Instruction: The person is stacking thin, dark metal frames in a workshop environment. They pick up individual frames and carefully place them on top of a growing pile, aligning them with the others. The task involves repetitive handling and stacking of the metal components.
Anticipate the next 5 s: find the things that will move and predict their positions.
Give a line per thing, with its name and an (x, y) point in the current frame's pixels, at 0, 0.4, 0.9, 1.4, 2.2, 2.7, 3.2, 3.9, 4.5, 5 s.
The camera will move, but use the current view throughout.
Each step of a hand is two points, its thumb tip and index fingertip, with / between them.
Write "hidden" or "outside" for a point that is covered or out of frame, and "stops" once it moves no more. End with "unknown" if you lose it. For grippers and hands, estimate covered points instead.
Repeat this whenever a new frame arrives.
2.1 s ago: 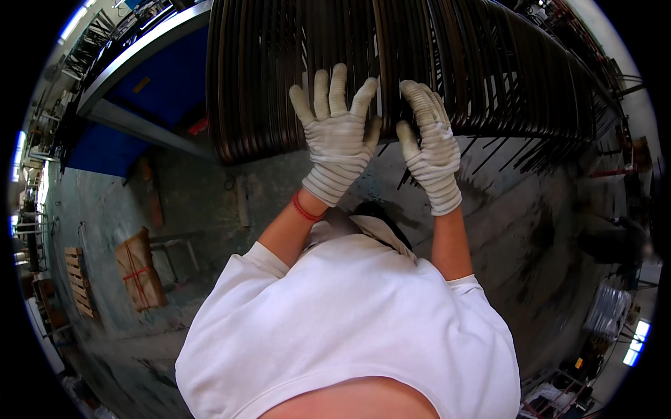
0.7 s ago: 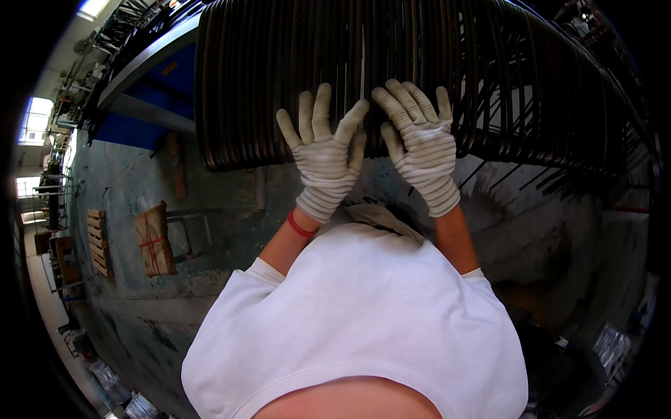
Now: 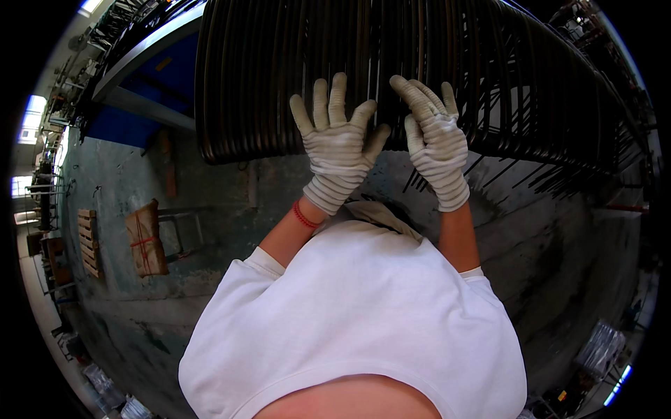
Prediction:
bunch of dark bent metal frames: (341, 68) (345, 69) (347, 69) (350, 69) (347, 70) (354, 71) (355, 71) (355, 75) (358, 72) (286, 68)
left hand: (381, 129)/(373, 99) (377, 128)/(390, 101) (389, 133)/(388, 109) (389, 129)/(404, 101) (403, 134)/(415, 101) (416, 138)/(417, 115) (424, 139)/(434, 96) (422, 141)/(432, 106) (421, 140)/(430, 110) (412, 147)/(417, 114)
right hand: (413, 114)/(398, 82) (423, 120)/(417, 85) (427, 117)/(420, 86) (429, 118)/(422, 87) (442, 135)/(441, 101) (446, 135)/(444, 103) (453, 142)/(460, 107) (454, 143)/(460, 107) (471, 146)/(474, 121) (430, 151)/(429, 121)

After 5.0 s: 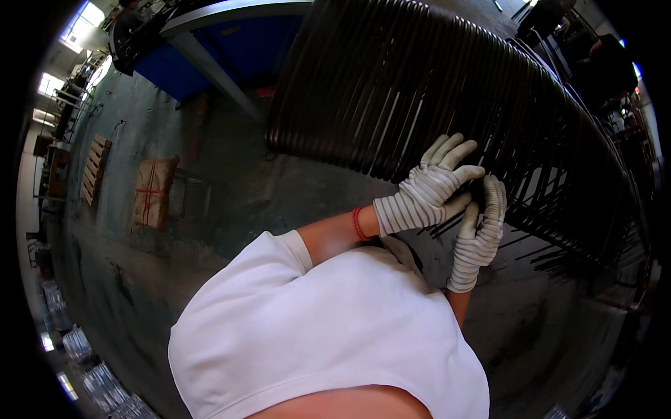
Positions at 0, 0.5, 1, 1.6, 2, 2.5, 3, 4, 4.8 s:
bunch of dark bent metal frames: (404, 94) (404, 94) (404, 94) (404, 94) (404, 94) (404, 94) (404, 94) (348, 89) (345, 88)
left hand: (466, 196)/(480, 171) (315, 144)/(289, 115) (317, 140)/(285, 115) (313, 149)/(285, 122) (287, 152)/(289, 127) (278, 130)/(285, 108) (291, 128)/(280, 85) (290, 136)/(295, 106) (295, 147)/(290, 102)
right hand: (478, 205)/(486, 179) (397, 170)/(399, 131) (382, 164)/(379, 120) (374, 167)/(377, 121) (326, 156)/(335, 112) (302, 158)/(300, 130) (305, 131)/(307, 111) (288, 147)/(293, 116) (293, 155)/(301, 128)

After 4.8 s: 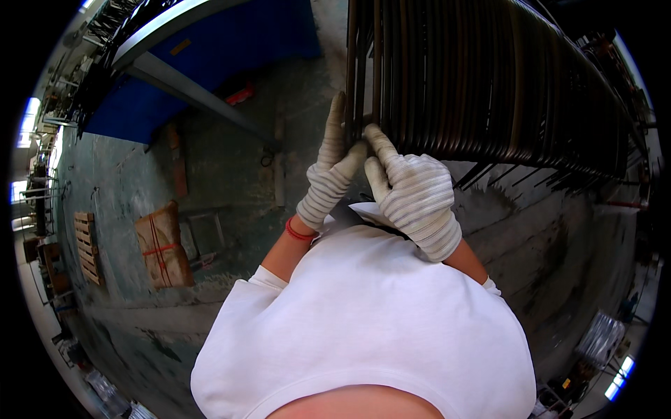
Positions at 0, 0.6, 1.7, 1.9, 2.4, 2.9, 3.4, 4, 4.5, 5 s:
bunch of dark bent metal frames: (404, 73) (397, 70) (380, 74) (378, 75) (380, 75) (381, 74) (381, 73) (391, 70) (394, 67) (394, 64)
left hand: (361, 148)/(339, 97) (376, 151)/(370, 120) (386, 157)/(379, 136) (391, 154)/(386, 138) (391, 151)/(384, 138) (393, 154)/(368, 136) (388, 150)/(372, 124) (406, 149)/(432, 126) (411, 158)/(422, 134) (431, 154)/(447, 130)
right hand: (376, 161)/(376, 128) (382, 162)/(388, 135) (381, 161)/(391, 140) (393, 160)/(406, 138) (387, 158)/(400, 137) (398, 155)/(411, 134) (413, 153)/(424, 136) (413, 172)/(420, 165) (431, 164)/(442, 145) (410, 175)/(422, 180)

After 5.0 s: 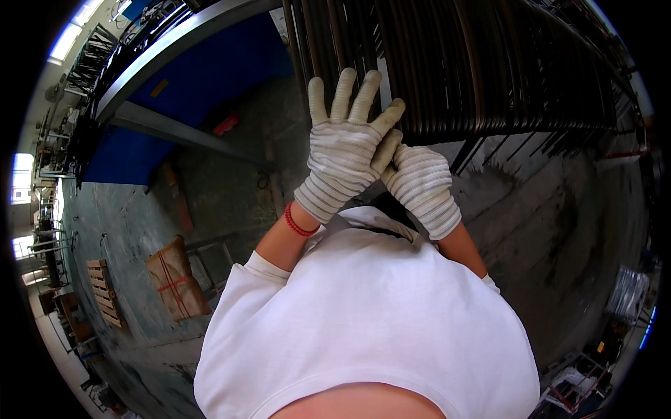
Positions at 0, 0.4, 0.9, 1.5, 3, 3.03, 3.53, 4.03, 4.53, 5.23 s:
left hand: (392, 133)/(401, 107) (392, 133)/(392, 110) (403, 140)/(412, 114) (397, 126)/(398, 110) (417, 117)/(419, 101) (418, 117)/(419, 100) (420, 117)/(413, 101) (420, 115)/(424, 88) (432, 120)/(425, 98) (427, 117)/(428, 98)
right hand: (382, 161)/(395, 163) (415, 137)/(419, 122) (400, 150)/(409, 148) (410, 128)/(416, 110) (411, 139)/(420, 121) (410, 141)/(419, 126) (433, 136)/(438, 115) (419, 142)/(426, 119) (410, 150)/(423, 151) (437, 137)/(438, 115)

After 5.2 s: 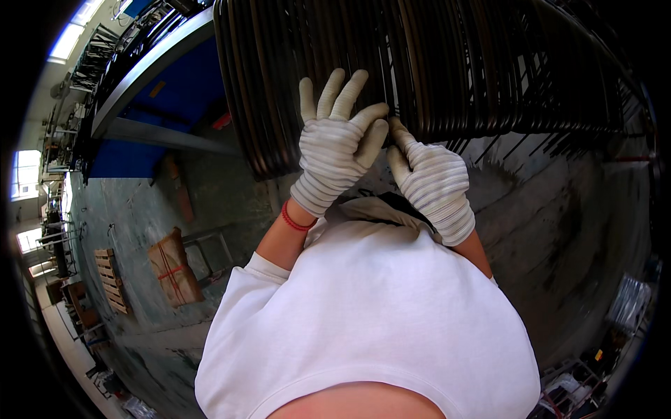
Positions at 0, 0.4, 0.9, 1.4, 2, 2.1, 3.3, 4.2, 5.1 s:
bunch of dark bent metal frames: (306, 73) (304, 74) (302, 72) (300, 74) (302, 77) (303, 76) (292, 83) (292, 86) (300, 84)
left hand: (384, 128)/(386, 108) (397, 127)/(399, 107) (395, 134)/(396, 113) (407, 132)/(415, 108) (408, 138)/(414, 111) (416, 141)/(422, 112) (417, 139)/(421, 117) (401, 143)/(403, 117) (415, 142)/(416, 122)
right hand: (395, 148)/(400, 124) (397, 148)/(407, 149) (409, 144)/(414, 126) (408, 150)/(415, 153) (411, 152)/(418, 139) (413, 154)/(422, 148) (421, 165)/(428, 167) (388, 170)/(411, 122) (408, 170)/(429, 139)

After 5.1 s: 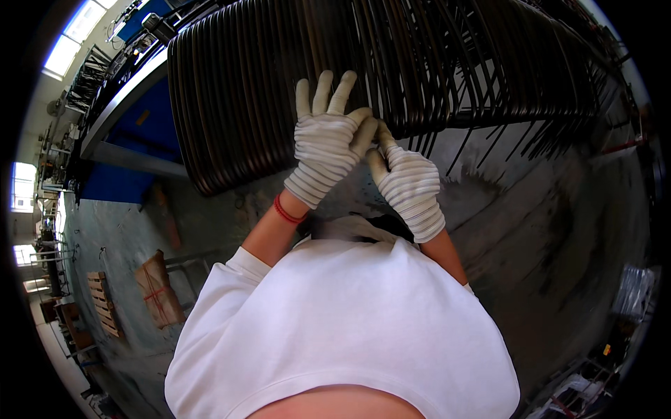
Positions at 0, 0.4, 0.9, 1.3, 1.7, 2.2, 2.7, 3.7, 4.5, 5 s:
left hand: (371, 125)/(371, 108) (384, 128)/(384, 109) (385, 130)/(384, 113) (365, 119)/(370, 90) (376, 128)/(379, 91) (372, 138)/(374, 89) (366, 146)/(375, 94) (371, 143)/(373, 110) (374, 139)/(390, 95) (397, 134)/(401, 106)
right hand: (369, 151)/(386, 124) (366, 159)/(380, 151) (393, 150)/(402, 122) (380, 154)/(395, 119) (377, 155)/(390, 131) (383, 148)/(395, 114) (378, 146)/(392, 101) (395, 134)/(407, 96) (405, 140)/(426, 96) (408, 132)/(417, 105)

